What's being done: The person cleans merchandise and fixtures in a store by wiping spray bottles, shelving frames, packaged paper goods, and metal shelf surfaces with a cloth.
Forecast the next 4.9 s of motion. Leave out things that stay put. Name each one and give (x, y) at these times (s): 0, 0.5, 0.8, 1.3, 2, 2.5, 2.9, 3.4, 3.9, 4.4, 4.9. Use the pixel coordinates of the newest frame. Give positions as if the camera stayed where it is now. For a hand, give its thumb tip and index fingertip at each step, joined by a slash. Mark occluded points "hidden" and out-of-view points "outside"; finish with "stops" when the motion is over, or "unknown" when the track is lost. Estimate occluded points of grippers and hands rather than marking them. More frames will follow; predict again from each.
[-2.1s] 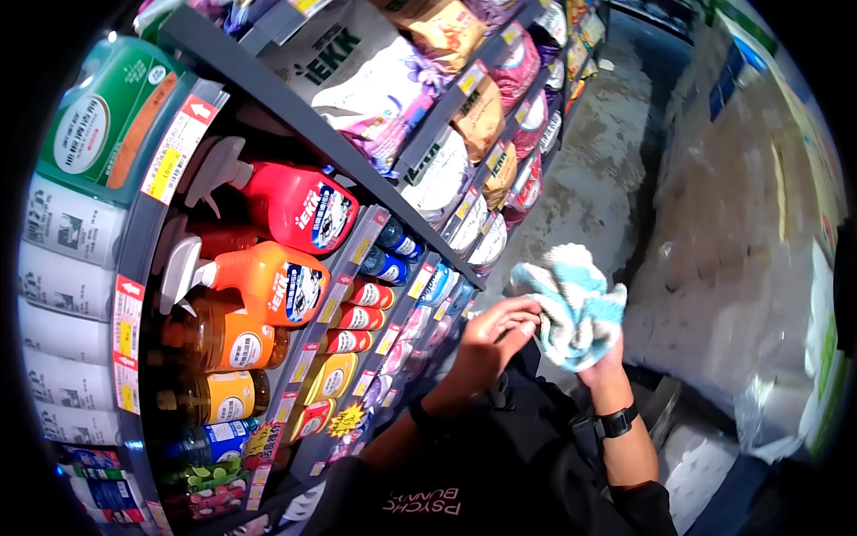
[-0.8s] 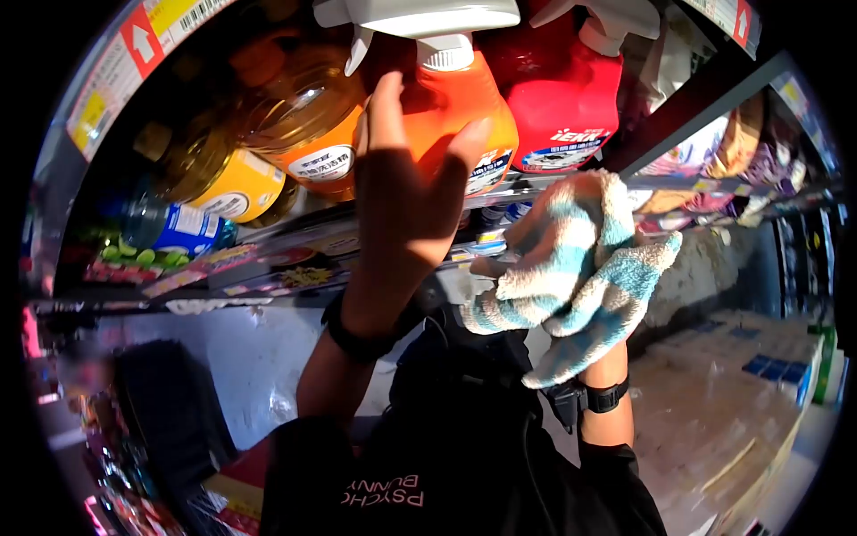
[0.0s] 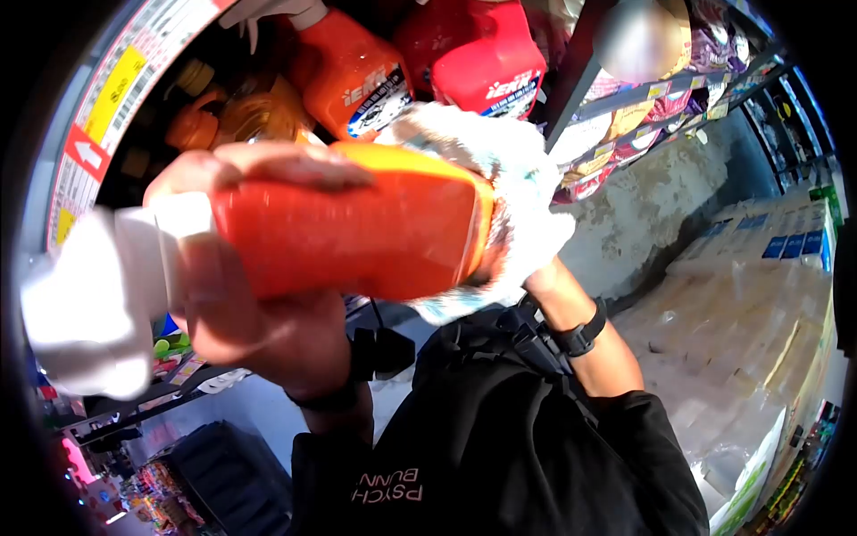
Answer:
blue and white striped cloth: (512, 194) (572, 257) (596, 248) (552, 270) (506, 262) (520, 210) (614, 202) (617, 220) (622, 205) (677, 223) (717, 221)
orange spray bottle: (335, 228) (521, 297) (492, 255) (526, 330) (460, 238) (464, 284) (425, 189) (411, 114) (439, 93) stops
red spray bottle: (489, 64) (489, 64) (489, 64) (489, 64) (489, 64) (489, 64) (489, 64) (489, 64) (489, 64) (498, 67) (566, 113)
left hand: (160, 273)/(231, 155) (400, 264)/(452, 223) (401, 133)/(414, 130) (497, 343)/(460, 282) (498, 259)/(495, 213) (512, 292)/(495, 225) (440, 184)/(395, 117) (373, 88)/(368, 53) (367, 93)/(304, 76) outside (610, 19)/(607, 32)
right hand: (493, 212)/(452, 190) (539, 267)/(501, 235) (564, 257)/(527, 225) (540, 302)/(490, 279) (497, 279)/(493, 226) (499, 262)/(504, 165) (623, 206)/(633, 169) (626, 220)/(635, 185) (651, 204)/(643, 171) (694, 228)/(688, 197) (743, 232)/(722, 188)

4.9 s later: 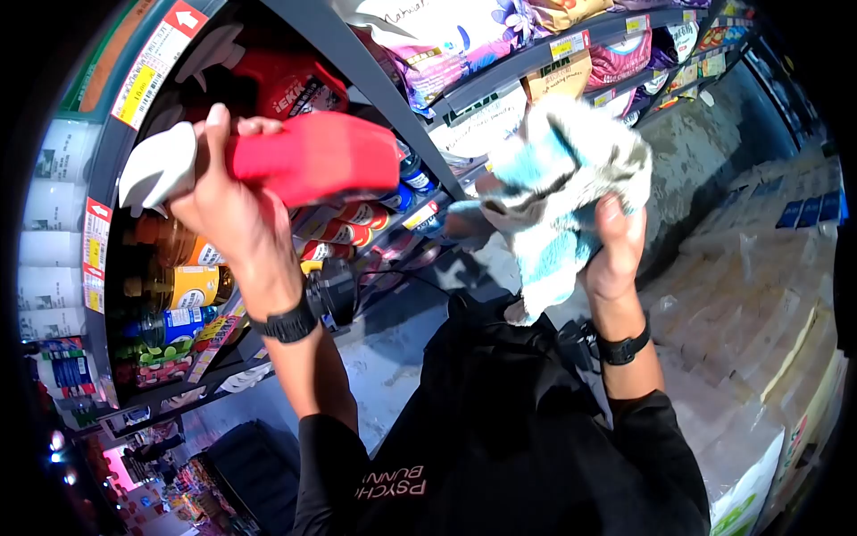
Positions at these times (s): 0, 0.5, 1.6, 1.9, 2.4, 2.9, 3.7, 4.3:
blue and white striped cloth: (562, 194) (477, 279) (432, 247) (431, 291) (498, 317) (431, 298) (546, 214) (550, 216)
red spray bottle: (301, 158) (380, 276) (365, 198) (370, 247) (412, 306) (379, 269) (287, 159) (303, 116)
left hand: (218, 111)/(221, 124) (252, 279)/(264, 289) (265, 178)/(284, 169) (338, 234)/(320, 205) (355, 288)/(322, 240) (348, 243)/(333, 228) (260, 106)/(239, 79) (293, 79)/(280, 56)
right hand: (604, 202)/(585, 142) (466, 246)/(429, 176) (434, 233)/(459, 142) (416, 288)/(375, 202) (451, 246)/(406, 243) (414, 252)/(404, 216) (570, 198)/(564, 179) (572, 195)/(570, 186)

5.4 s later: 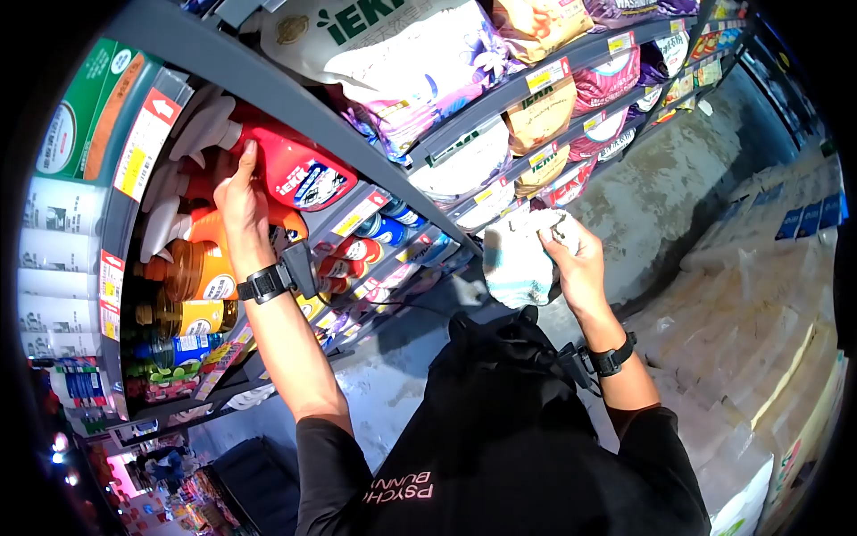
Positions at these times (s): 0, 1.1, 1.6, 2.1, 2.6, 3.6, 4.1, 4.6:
blue and white striped cloth: (522, 255) (589, 145) (576, 92) (433, 197) (281, 308) (209, 407) (167, 436) (158, 423)
left hand: (247, 142)/(248, 137) (583, 188)/(573, 159) (506, 182)/(484, 156) (454, 312)/(444, 299) (338, 397)/(333, 385) (238, 422)/(237, 415) (220, 438)/(218, 431) (220, 441)/(219, 433)
right hand: (538, 234)/(534, 221) (616, 147)/(601, 100) (556, 106)/(564, 89) (426, 238)/(407, 216) (288, 326)/(267, 316) (217, 401)/(203, 402) (168, 431)/(157, 434) (158, 422)/(148, 419)

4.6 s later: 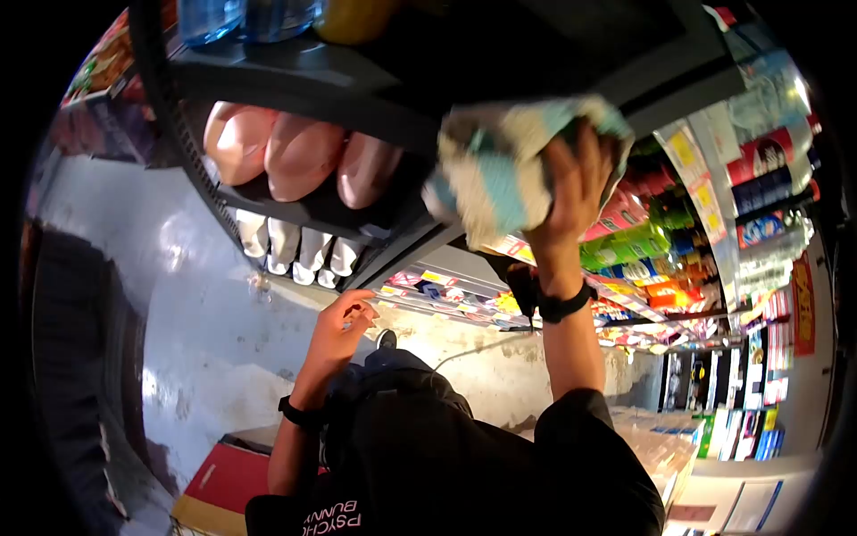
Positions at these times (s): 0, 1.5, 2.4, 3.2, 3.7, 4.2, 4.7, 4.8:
blue and white striped cloth: (509, 167) (376, 263) (315, 234) (231, 230) (129, 165) (161, 173) (188, 200) (193, 210)
left hand: (367, 313)/(372, 296) (313, 364)/(316, 351) (295, 381)/(298, 371) (233, 346)/(234, 336) (145, 210)/(164, 201) (140, 214)/(155, 213) (111, 229)/(125, 229) (107, 231)/(121, 231)
right hand: (508, 165)/(542, 134) (378, 264)/(369, 251) (351, 237)/(320, 221) (255, 227)/(225, 214) (147, 171)/(125, 147) (166, 168)/(171, 162) (193, 204)/(196, 189) (197, 214)/(200, 205)

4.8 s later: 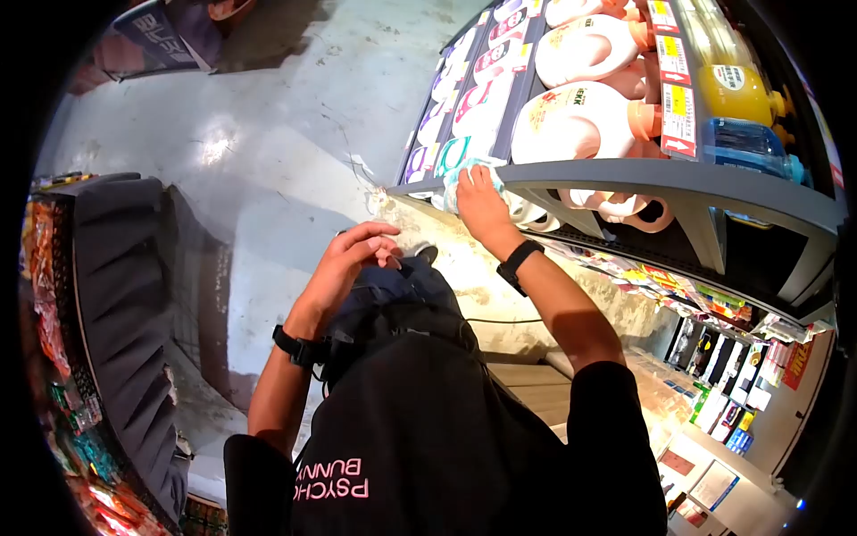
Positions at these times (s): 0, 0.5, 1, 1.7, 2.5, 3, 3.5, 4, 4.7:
blue and white striped cloth: (458, 185) (733, 188) (632, 177) (706, 255) (734, 324) (680, 295) (687, 304) (698, 328) (718, 346)
left hand: (378, 237)/(398, 231) (420, 232)/(437, 231) (449, 249)/(461, 247) (521, 270)/(527, 267) (573, 290)/(571, 286) (610, 311)/(608, 306) (653, 312)/(656, 297) (691, 332)/(705, 320) (719, 341)/(725, 333)
right hand: (470, 194)/(468, 181) (707, 223)/(749, 199) (636, 209)/(641, 187) (710, 261)/(729, 253) (737, 323)/(750, 335) (671, 295)/(688, 289) (677, 317)/(689, 307) (696, 343)/(699, 338) (714, 354)/(720, 352)

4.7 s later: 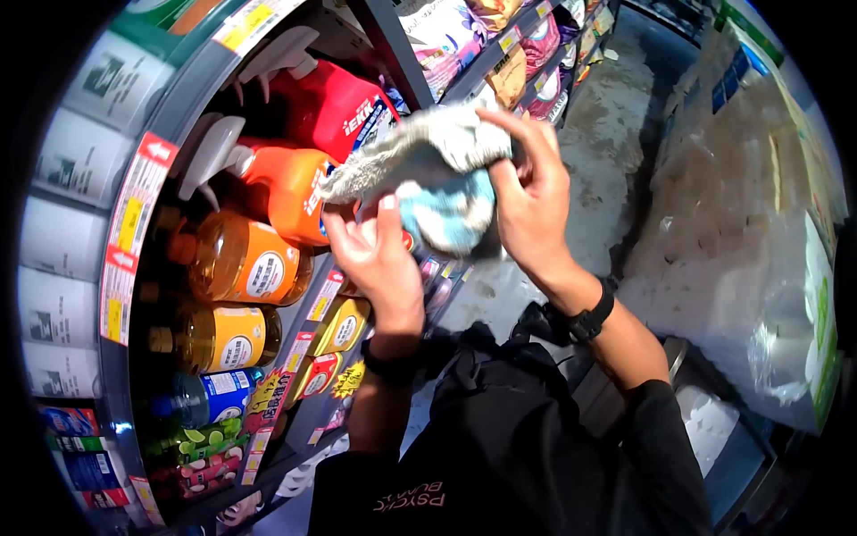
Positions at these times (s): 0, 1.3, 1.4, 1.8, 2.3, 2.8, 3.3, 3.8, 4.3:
blue and white striped cloth: (431, 174) (527, 21) (561, 15) outside outside outside outside outside outside
left hand: (391, 196)/(346, 169) (540, 44)/(512, 42) (552, 29)/(530, 20) (615, 4)/outside outside outside outside outside outside
right hand: (496, 168)/(486, 117) (555, 19)/outside (589, 9)/outside (632, 0)/outside outside outside outside outside outside

